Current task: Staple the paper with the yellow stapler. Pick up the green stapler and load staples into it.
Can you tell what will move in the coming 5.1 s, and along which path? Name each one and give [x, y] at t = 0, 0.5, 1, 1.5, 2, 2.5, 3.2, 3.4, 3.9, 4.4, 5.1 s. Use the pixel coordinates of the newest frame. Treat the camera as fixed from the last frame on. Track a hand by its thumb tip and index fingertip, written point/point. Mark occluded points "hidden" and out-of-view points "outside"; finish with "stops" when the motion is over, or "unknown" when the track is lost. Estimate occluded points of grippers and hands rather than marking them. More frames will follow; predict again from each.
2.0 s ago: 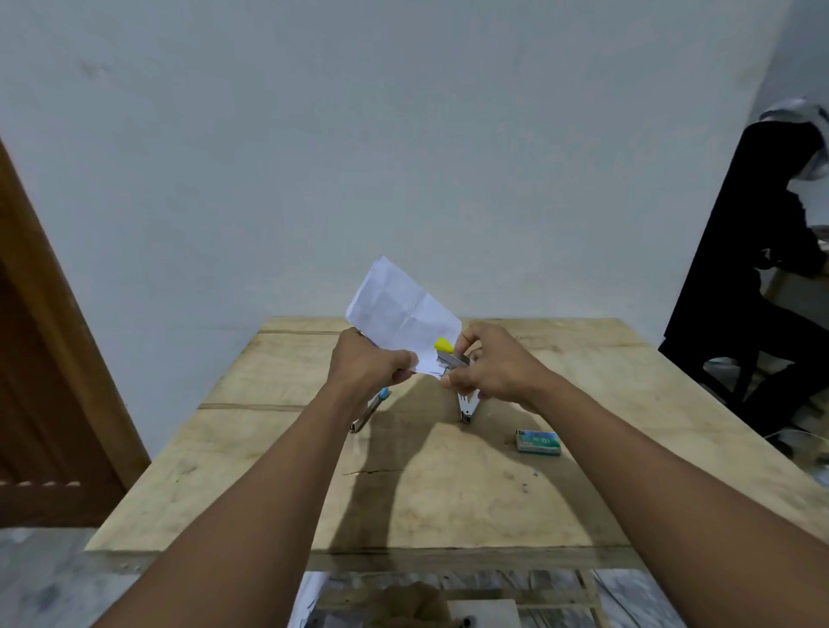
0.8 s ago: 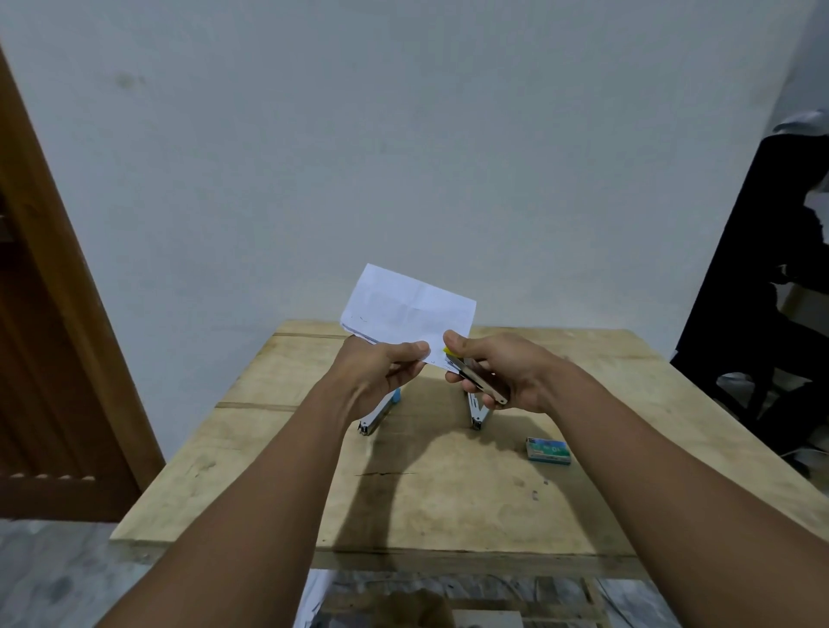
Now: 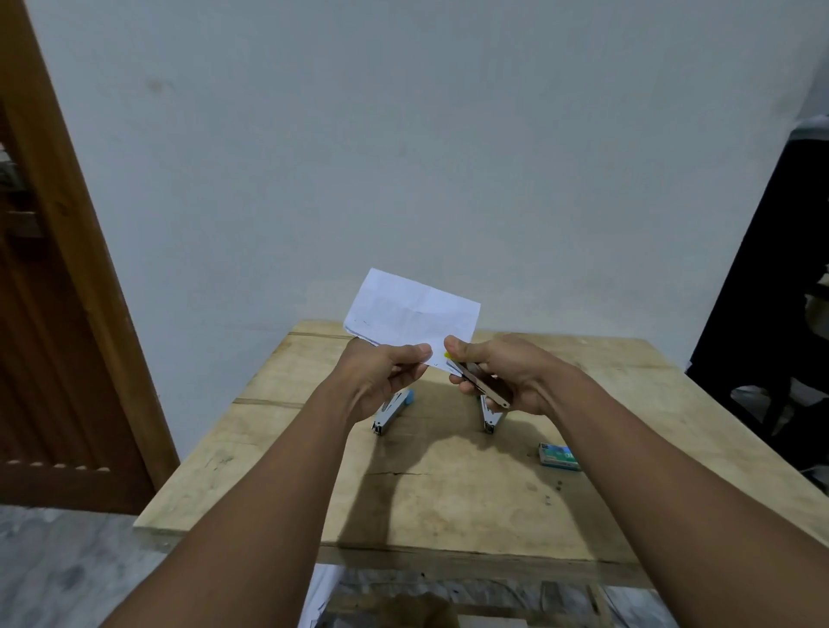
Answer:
white folded paper: [412, 315] [344, 335] [285, 385] [292, 387] stops
yellow-tipped stapler: [478, 381] [431, 366] [324, 375] [319, 373] [436, 393] [432, 402] [436, 409] stops
green-tipped stapler: [491, 412] [491, 412] [491, 412] [491, 412] [491, 412] [491, 412] [490, 412] [499, 413] [497, 388] [497, 385] [503, 394]
left hand: [432, 353]/[425, 334] [365, 365]/[356, 350] [258, 390]/[245, 394] [268, 387]/[243, 379] [432, 408]/[423, 387] [442, 419]/[431, 422] [483, 400]/[476, 398] [498, 412]/[486, 396] [469, 370]/[477, 379] [453, 338]/[472, 350] [455, 349]/[470, 359]
right hand: [439, 340]/[448, 367] [391, 371]/[404, 374] [332, 396]/[339, 388] [329, 395]/[333, 393] [435, 400]/[442, 396] [439, 406]/[445, 406] [511, 401]/[511, 409] [508, 397]/[515, 409] [543, 377]/[539, 378] [501, 399]/[494, 362] [491, 385]/[463, 348]

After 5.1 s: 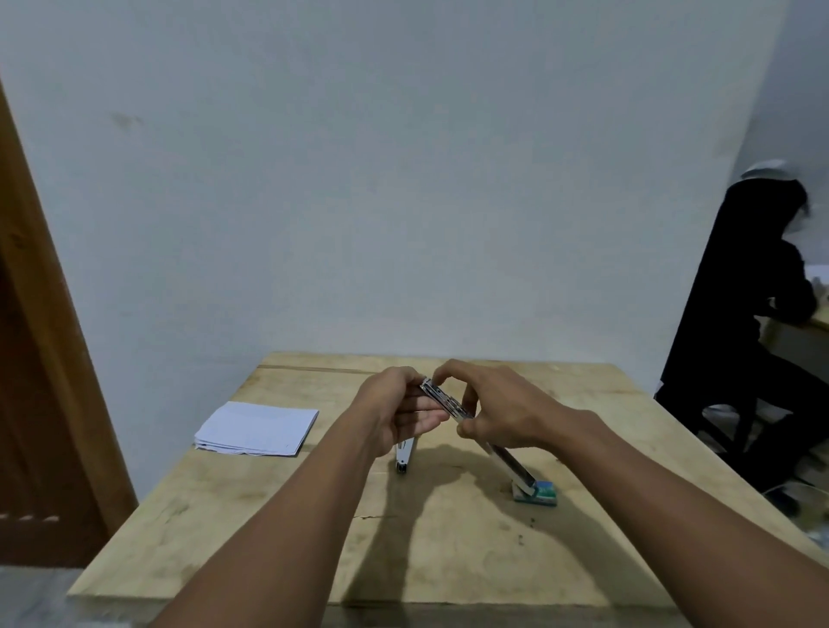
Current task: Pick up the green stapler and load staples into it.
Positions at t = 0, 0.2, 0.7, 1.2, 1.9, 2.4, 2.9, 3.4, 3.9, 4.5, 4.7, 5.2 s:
green-tipped stapler: [471, 430] [470, 428] [448, 408] [444, 404] [443, 410] [444, 407] [459, 407] [465, 383] [533, 393] [486, 391] [468, 399] [477, 502]
left hand: [423, 384]/[438, 394] [418, 388]/[433, 392] [405, 381]/[413, 386] [394, 388]/[403, 386] [397, 386]/[405, 386] [412, 400]/[406, 384] [416, 378]/[406, 364] [435, 394]/[445, 391] [517, 488]/[539, 466] [464, 369]/[474, 373] [468, 392]/[472, 405] [472, 498]/[475, 490]
right hand: [460, 421]/[431, 383] [457, 418]/[449, 396] [455, 388]/[454, 380] [460, 417]/[444, 399] [459, 415]/[440, 402] [455, 410]/[440, 396] [467, 419]/[463, 420] [471, 393]/[464, 377] [544, 390]/[529, 385] [513, 407]/[513, 384] [524, 425]/[522, 405] [550, 499]/[532, 470]

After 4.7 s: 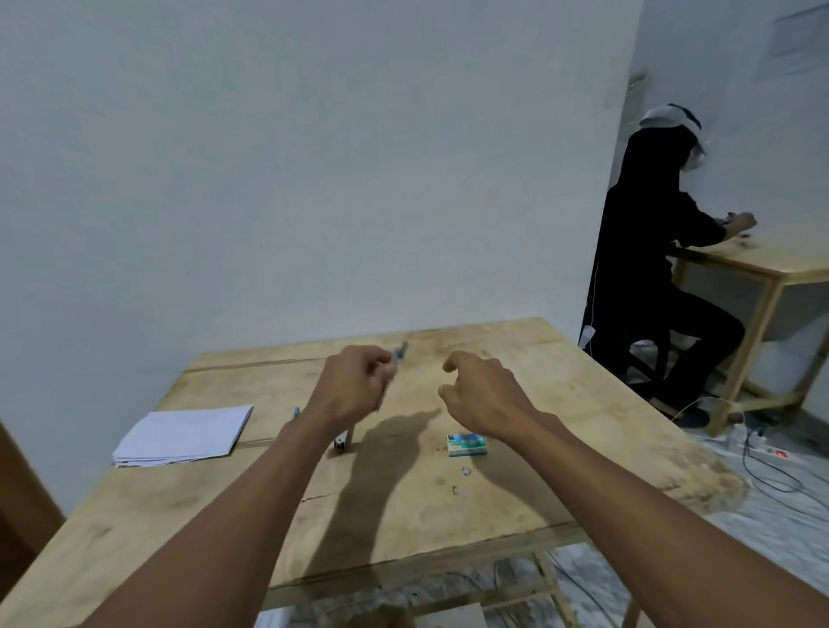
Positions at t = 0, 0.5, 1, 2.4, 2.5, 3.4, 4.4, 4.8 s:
green-tipped stapler: [390, 369] [412, 464] [362, 473] [362, 473] [362, 473] [362, 473] [362, 473] [381, 468]
small strip of staples: hidden hidden hidden [438, 412] hidden hidden [403, 427] [390, 462]
left hand: [392, 362]/[397, 374] [409, 461]/[413, 453] [457, 450]/[451, 443] [435, 416]/[434, 405] [434, 420]/[440, 410] [432, 422]/[439, 417] [364, 419]/[374, 396] [378, 473]/[378, 463]
right hand: [446, 384]/[446, 366] [480, 448]/[465, 425] [485, 449]/[464, 433] [485, 444]/[485, 442] [486, 443]/[485, 442] [472, 438]/[472, 441] [406, 426]/[403, 430] [403, 458]/[393, 463]

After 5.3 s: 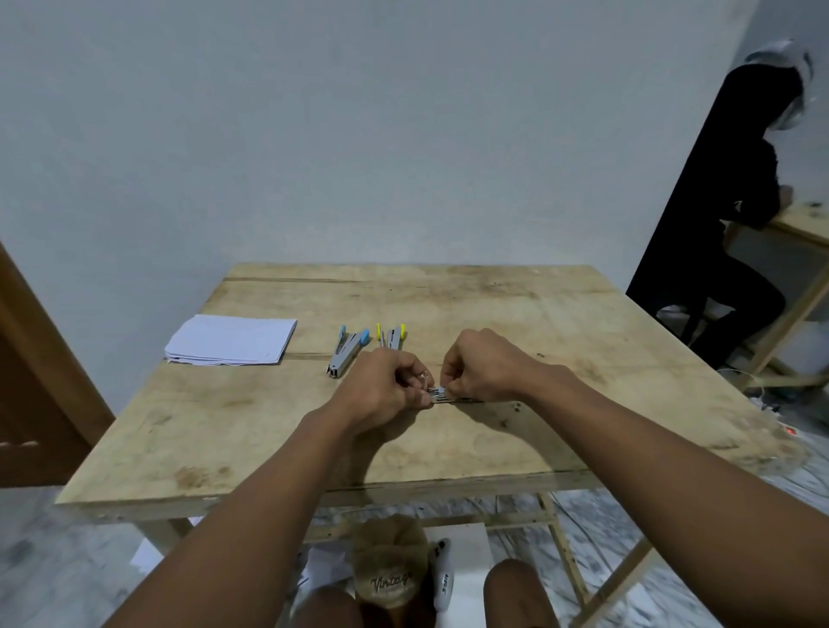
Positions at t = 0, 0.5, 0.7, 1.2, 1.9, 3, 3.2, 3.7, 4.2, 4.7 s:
right hand: [454, 387]/[445, 390] [451, 389]/[443, 388] [456, 383]/[434, 390] [486, 376]/[463, 381] [452, 382]/[451, 388] [456, 389]/[445, 389] [454, 396]/[450, 394] [461, 394]/[448, 385] [450, 396]/[435, 388] [444, 404]/[446, 393]

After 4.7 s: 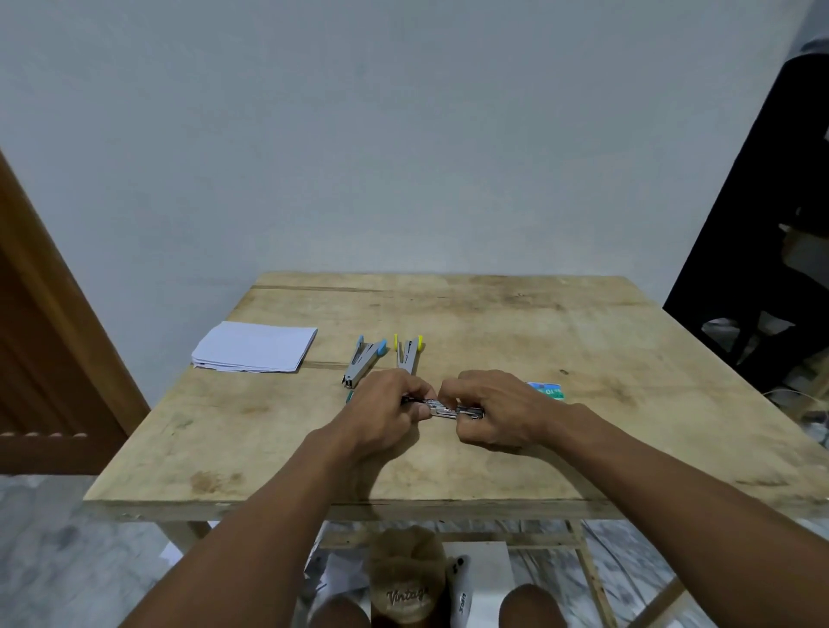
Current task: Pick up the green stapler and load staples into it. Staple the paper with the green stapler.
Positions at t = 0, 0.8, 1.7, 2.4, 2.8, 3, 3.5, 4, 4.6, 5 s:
green-tipped stapler: [434, 408] [437, 409] [414, 406] [435, 357] [458, 361] [443, 355] [446, 349] [432, 332] [350, 309] [287, 308]
left hand: [429, 407]/[435, 412] [430, 407]/[439, 403] [382, 392]/[369, 394] [397, 366]/[406, 346] [416, 373]/[428, 369] [438, 353]/[429, 310] [438, 364]/[442, 320] [421, 354]/[427, 303] [275, 333]/[259, 336] [261, 359]/[252, 367]
right hand: [458, 420]/[459, 409] [462, 414]/[440, 387] [467, 416]/[469, 415] [479, 367]/[474, 351] [470, 351]/[493, 309] [454, 352]/[453, 330] [452, 373]/[444, 355] [449, 358]/[435, 329] [357, 326]/[351, 317] [286, 320]/[295, 319]

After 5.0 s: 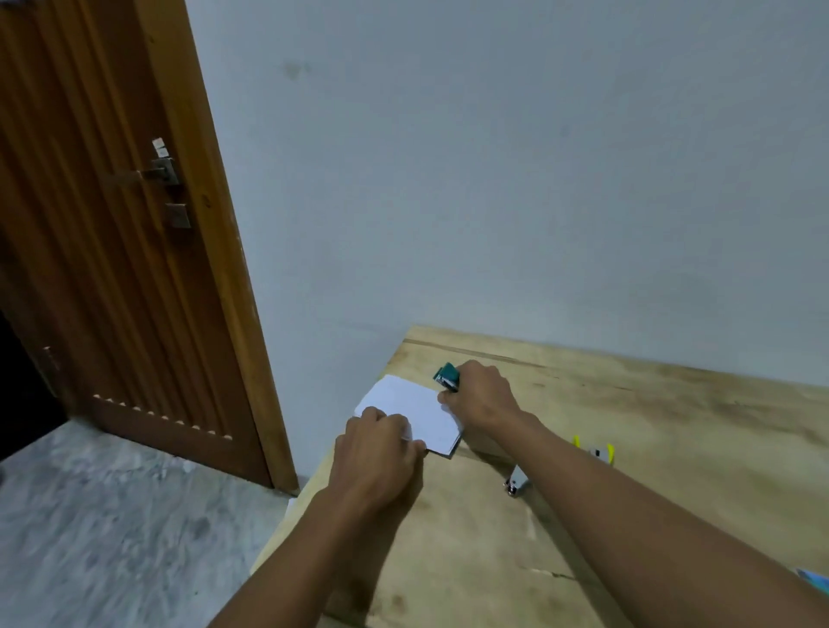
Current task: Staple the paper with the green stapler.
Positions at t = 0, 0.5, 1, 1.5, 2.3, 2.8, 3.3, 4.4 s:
white folded paper: [409, 413] [416, 396] [535, 377] [670, 426] [594, 377] [575, 359] [569, 365] [617, 360]
green-tipped stapler: [449, 379] [474, 376] [618, 409] [734, 395] [708, 397] [705, 405] [647, 424] [671, 421]
left hand: [420, 435]/[408, 440] [403, 399]/[379, 374] [494, 398]/[495, 379] [578, 338]/[622, 365] [599, 407]/[585, 383] [582, 393]/[555, 372] [577, 396]/[557, 382] [624, 398]/[602, 367]
right hand: [447, 393]/[457, 393] [446, 396]/[451, 390] [557, 397]/[583, 404] [651, 381]/[661, 372] [631, 394]/[636, 394] [624, 382]/[639, 397] [608, 415]/[609, 426] [634, 364]/[616, 383]

